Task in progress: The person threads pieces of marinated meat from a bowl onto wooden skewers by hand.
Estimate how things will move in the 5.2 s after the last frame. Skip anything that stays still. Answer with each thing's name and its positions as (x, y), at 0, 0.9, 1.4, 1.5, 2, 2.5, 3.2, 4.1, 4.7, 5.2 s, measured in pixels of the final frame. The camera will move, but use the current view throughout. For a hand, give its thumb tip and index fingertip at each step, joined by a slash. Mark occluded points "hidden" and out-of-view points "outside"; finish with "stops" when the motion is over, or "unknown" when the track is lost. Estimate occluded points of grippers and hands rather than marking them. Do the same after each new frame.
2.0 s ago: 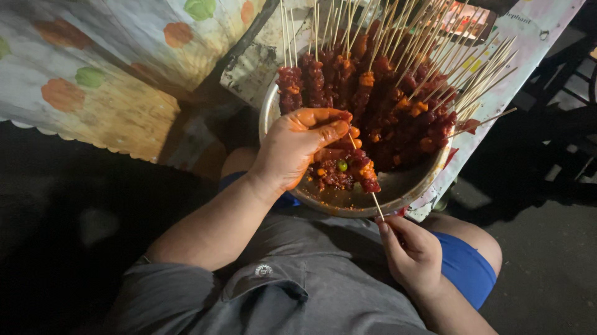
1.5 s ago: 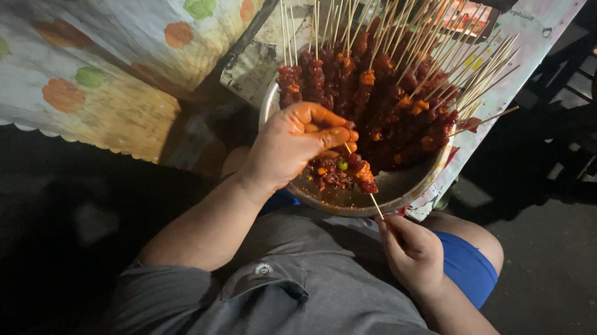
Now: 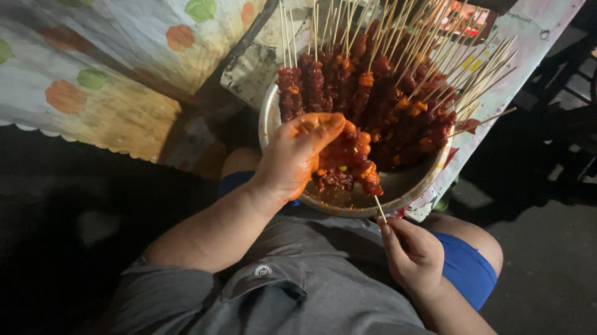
wooden skewer loaded with meat: (368, 174) (369, 173) (370, 174) (370, 174) (378, 172) (380, 169) (375, 169) (374, 173) (380, 170) (381, 169)
dark red marinated meat piece: (348, 136) (351, 134) (357, 140) (359, 141) (369, 141) (374, 133) (366, 132) (366, 143) (375, 152) (376, 152)
left hand: (335, 123)/(355, 132) (336, 129)/(343, 107) (343, 134)/(357, 131) (347, 138)/(361, 132) (363, 163)/(373, 129) (383, 165)/(392, 158) (368, 142)/(381, 138) (357, 131)/(376, 132) (324, 109)/(328, 92) (291, 155)/(294, 156)

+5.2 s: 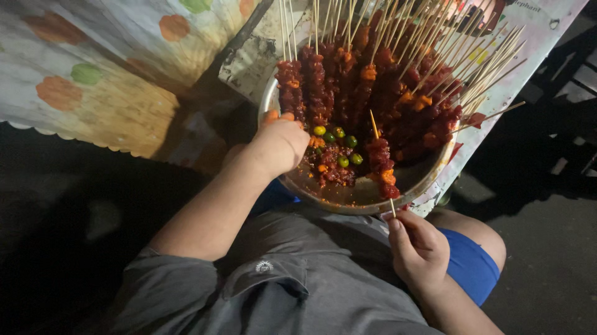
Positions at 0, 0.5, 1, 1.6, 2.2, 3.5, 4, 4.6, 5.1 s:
wooden skewer loaded with meat: (382, 165) (389, 163) (392, 163) (392, 164) (391, 163) (366, 178) stops
dark red marinated meat piece: (378, 148) (385, 146) (389, 147) (388, 148) (386, 147) (358, 163) (361, 160) (361, 164) hidden
dark red marinated meat piece: hidden hidden hidden hidden (321, 129) (332, 129) (340, 127) (347, 136) (354, 148)
left hand: (291, 151)/(294, 152) (330, 181)/(341, 154) (303, 152)/(314, 149) (307, 162)/(306, 162) (321, 115)/(328, 120) (342, 130)/(350, 123) (330, 116)/(341, 103) (346, 124)/(353, 116) (355, 144)/(362, 137)

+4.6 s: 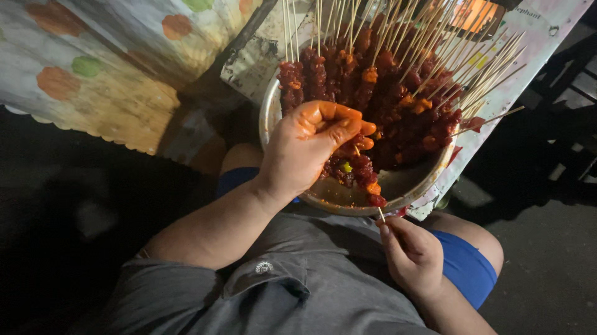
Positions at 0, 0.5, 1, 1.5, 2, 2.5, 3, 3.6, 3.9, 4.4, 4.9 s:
wooden skewer loaded with meat: (368, 179) (370, 178) (372, 176) (373, 169) (375, 164) (373, 164) (373, 166) (388, 156) (438, 150) (447, 147) (447, 147)
dark red marinated meat piece: (351, 136) (358, 148) (359, 148) (363, 134) (364, 123) (362, 125) (362, 127) (379, 115) (392, 139) hidden hidden
left hand: (350, 124)/(357, 116) (359, 144)/(366, 137) (351, 137)/(362, 118) (378, 166)/(386, 159) (381, 176)/(385, 162) (385, 191)/(393, 170) (379, 174)/(386, 161) (327, 119)/(321, 87) (322, 128)/(321, 96) (332, 138)/(334, 106) (346, 143)/(349, 115)
right hand: (384, 228)/(383, 220) (386, 229)/(386, 223) (387, 230)/(387, 223) (389, 227)/(386, 220) (388, 224)/(382, 218) (387, 223)/(385, 216) (387, 226)/(386, 219) (407, 225)/(402, 218) (507, 178)/(508, 177) (497, 137)/(500, 131) (492, 137)/(498, 130)

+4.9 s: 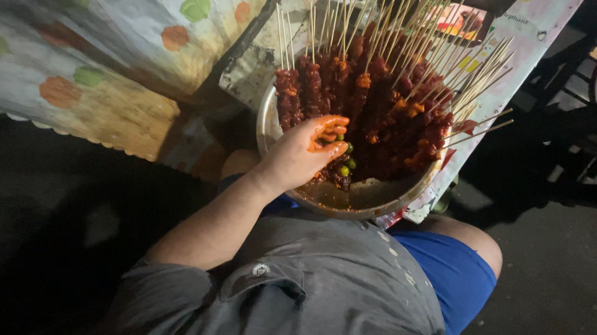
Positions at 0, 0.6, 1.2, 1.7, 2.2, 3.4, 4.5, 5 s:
thin wooden skewer: hidden hidden hidden hidden hidden (397, 169) (380, 173) (382, 171)
left hand: (344, 149)/(346, 122) (333, 146)/(335, 122) (326, 147)/(328, 122) (325, 146)/(326, 122) (320, 134)/(321, 112) (342, 191)/(339, 188) (316, 157)/(316, 154) (319, 152)/(316, 143)
right hand: (486, 142)/(493, 136) (530, 122)/(535, 119) (472, 109)/(473, 119) (578, 59)/(564, 62) outside (404, 221)/(393, 217) (393, 226)/(383, 221) (393, 225)/(385, 220)

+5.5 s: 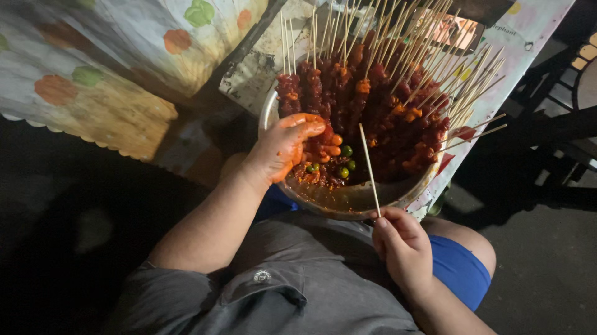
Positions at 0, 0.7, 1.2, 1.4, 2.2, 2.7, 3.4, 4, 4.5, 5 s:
thin wooden skewer: (369, 171) (365, 174) (351, 181) (352, 181) (354, 191) (356, 190) (356, 186) (356, 192) (355, 187) (360, 191)
red-orange marinated meat chunk: (320, 133) (328, 130) (329, 134) (332, 136) (332, 160) (334, 157) (335, 155) (340, 163) (334, 155) (343, 162)
left hand: (315, 126)/(325, 125) (328, 136)/(334, 123) (328, 121)/(335, 120) (327, 124)/(332, 120) (328, 145)/(338, 147) (324, 146)/(331, 141) (338, 143)/(340, 141) (337, 153)/(341, 150) (325, 139)/(329, 133) (330, 151)/(340, 144)
right hand: (382, 221)/(374, 215) (377, 221)/(371, 217) (367, 226)/(362, 220) (367, 224)/(363, 219) (368, 229)/(367, 222) (371, 234)/(369, 229) (370, 223)/(370, 216) (368, 225)/(366, 221) (370, 228)/(367, 223) (375, 231)/(371, 223)

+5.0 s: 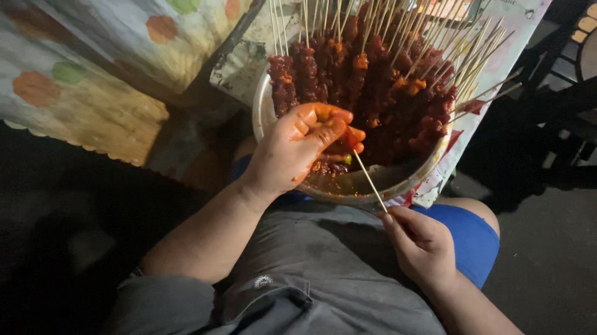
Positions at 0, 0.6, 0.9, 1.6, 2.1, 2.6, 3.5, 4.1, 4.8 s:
thin wooden skewer: (368, 177) (365, 180) (366, 180) (365, 176) (387, 162) (383, 160) (382, 163) (367, 168) (367, 172)
red-orange marinated meat chunk: (350, 139) (347, 147) (349, 150) (356, 159) (387, 165) (384, 165) (383, 166) (369, 173) (369, 177)
small orange marinated meat piece: hidden hidden hidden hidden hidden hidden (325, 123) (343, 120) (351, 129)
left hand: (334, 126)/(345, 119) (338, 132)/(343, 130) (342, 134)/(348, 133) (351, 148)/(359, 148) (308, 152)/(296, 147) (302, 154)/(301, 153) (323, 129)/(331, 120) (334, 110)/(347, 118) (344, 129)/(355, 125)
right hand: (388, 220)/(383, 212) (384, 220)/(378, 216) (384, 221)/(382, 214) (385, 220)/(381, 215) (399, 212)/(390, 207) (397, 213)/(388, 208) (398, 215)/(388, 208) (387, 218)/(380, 211) (387, 221)/(381, 213)

